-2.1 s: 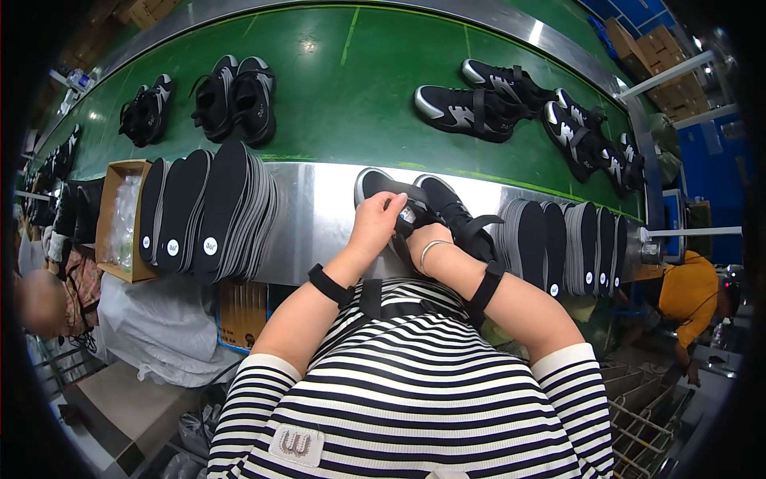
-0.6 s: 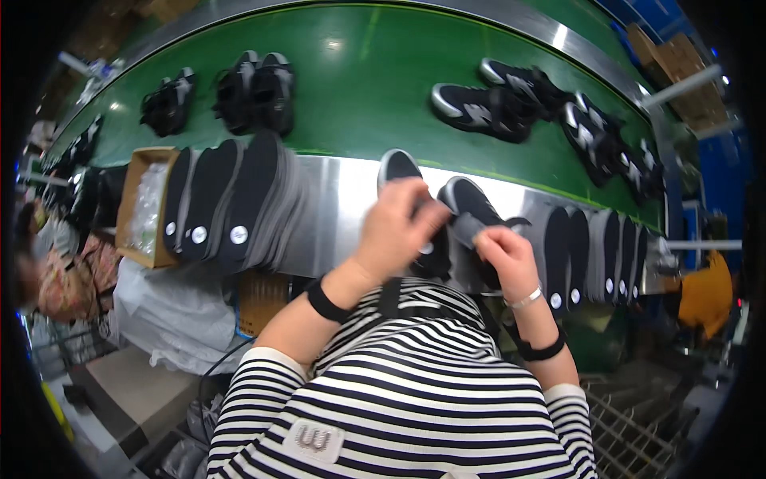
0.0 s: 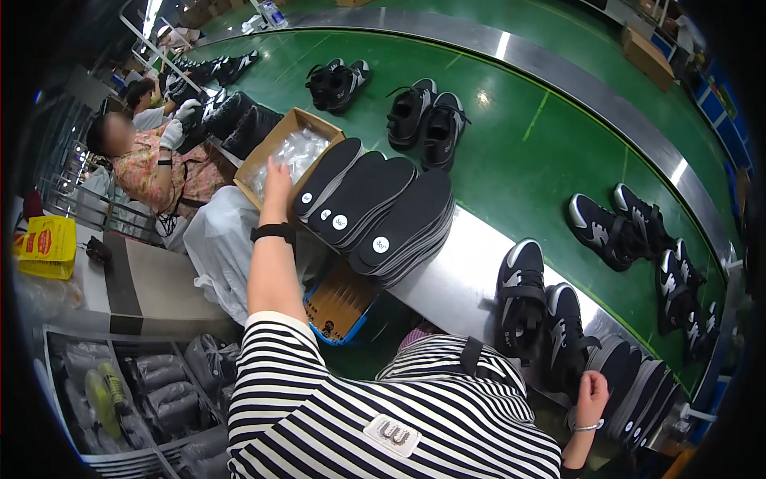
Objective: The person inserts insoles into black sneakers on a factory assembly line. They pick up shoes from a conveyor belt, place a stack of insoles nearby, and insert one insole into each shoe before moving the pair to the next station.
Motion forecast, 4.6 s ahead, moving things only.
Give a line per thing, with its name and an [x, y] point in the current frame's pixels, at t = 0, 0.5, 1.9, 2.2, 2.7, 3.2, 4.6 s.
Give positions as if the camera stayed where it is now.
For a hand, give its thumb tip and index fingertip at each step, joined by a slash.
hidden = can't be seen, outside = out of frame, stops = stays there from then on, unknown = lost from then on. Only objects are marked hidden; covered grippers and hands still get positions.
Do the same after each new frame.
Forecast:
black and silver sneaker: [564, 335] [558, 318] [536, 180] stops
black and silver sneaker: [602, 232] [602, 232] [607, 230] [624, 230] [605, 236] [560, 298] [525, 274]
black and silver sneaker: [643, 219] [643, 219] [643, 219] [646, 220] [632, 253] [573, 322] [571, 324]
black insole with grey underside: [614, 369] [614, 369] [614, 369] [614, 369] [614, 369] [614, 369] [606, 420]
left hand: [283, 161]/[277, 154] [486, 280]/[490, 260] [608, 235]/[609, 220] [629, 243]/[634, 239] [613, 260]/[614, 259] [534, 301]/[568, 284] [582, 318]/[584, 306]
right hand: [583, 381]/[584, 378] [543, 373]/[548, 361] [539, 364]/[553, 356] [537, 366]/[550, 359] [544, 366]/[560, 356] [555, 343]/[578, 332] [602, 406]/[595, 413]

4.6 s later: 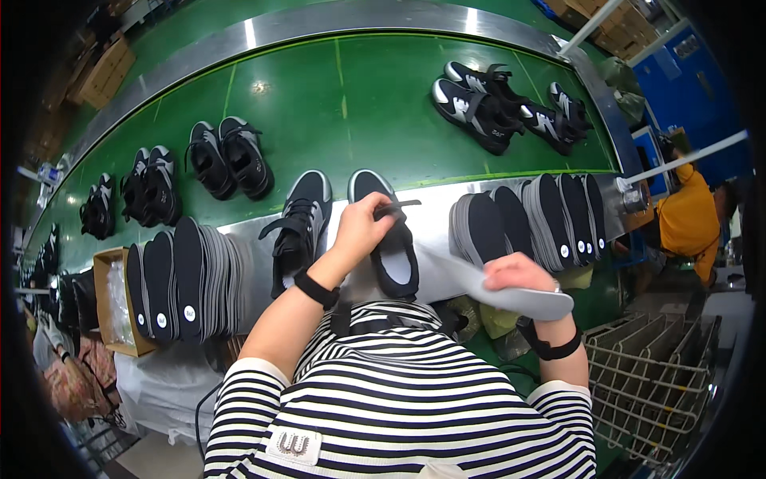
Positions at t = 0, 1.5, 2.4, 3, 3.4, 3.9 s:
black and silver sneaker: [385, 234] [395, 235] [397, 236] [422, 225] stops
small clear plastic film: hidden [400, 233] [404, 241] [342, 233] [123, 319] hidden
left hand: [394, 217]/[388, 205] [396, 217]/[393, 216] [401, 223]/[402, 220] [332, 242]/[342, 235] [126, 322]/[118, 323] [223, 265]/[226, 262]
right hand: [487, 277]/[488, 288] [423, 272]/[419, 267] [409, 244]/[408, 249] [445, 252]/[440, 251] [467, 238]/[464, 240] [495, 250]/[510, 241]

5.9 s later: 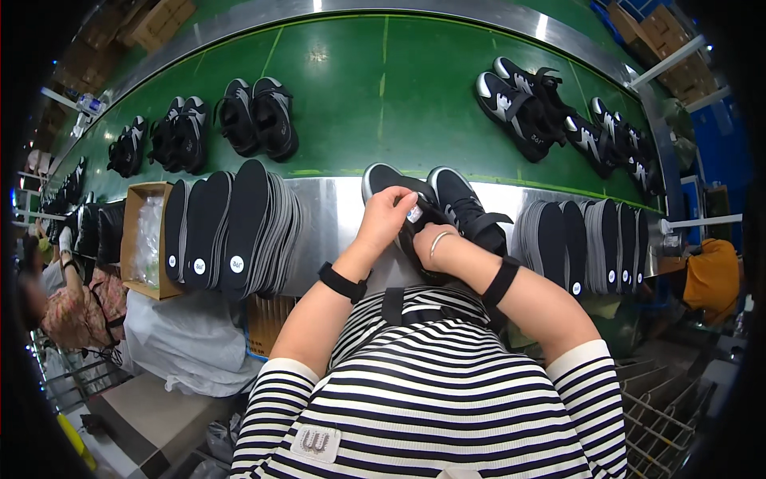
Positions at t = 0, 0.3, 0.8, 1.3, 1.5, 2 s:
black and silver sneaker: [405, 213] [409, 215] [420, 218] [422, 224] [424, 224] [443, 222]
small clear plastic film: [414, 214] [414, 214] [414, 214] [428, 220] [430, 220] [548, 230]
left hand: [414, 197]/[412, 198] [420, 199]/[417, 199] [424, 199]/[422, 202] [430, 202]/[430, 204] [431, 202]/[430, 204] [470, 240]/[467, 233]
right hand: [428, 255]/[427, 252] [438, 260]/[435, 254] [447, 278]/[440, 256] [430, 227]/[429, 236] [437, 225]/[432, 233] [555, 241]/[547, 247]

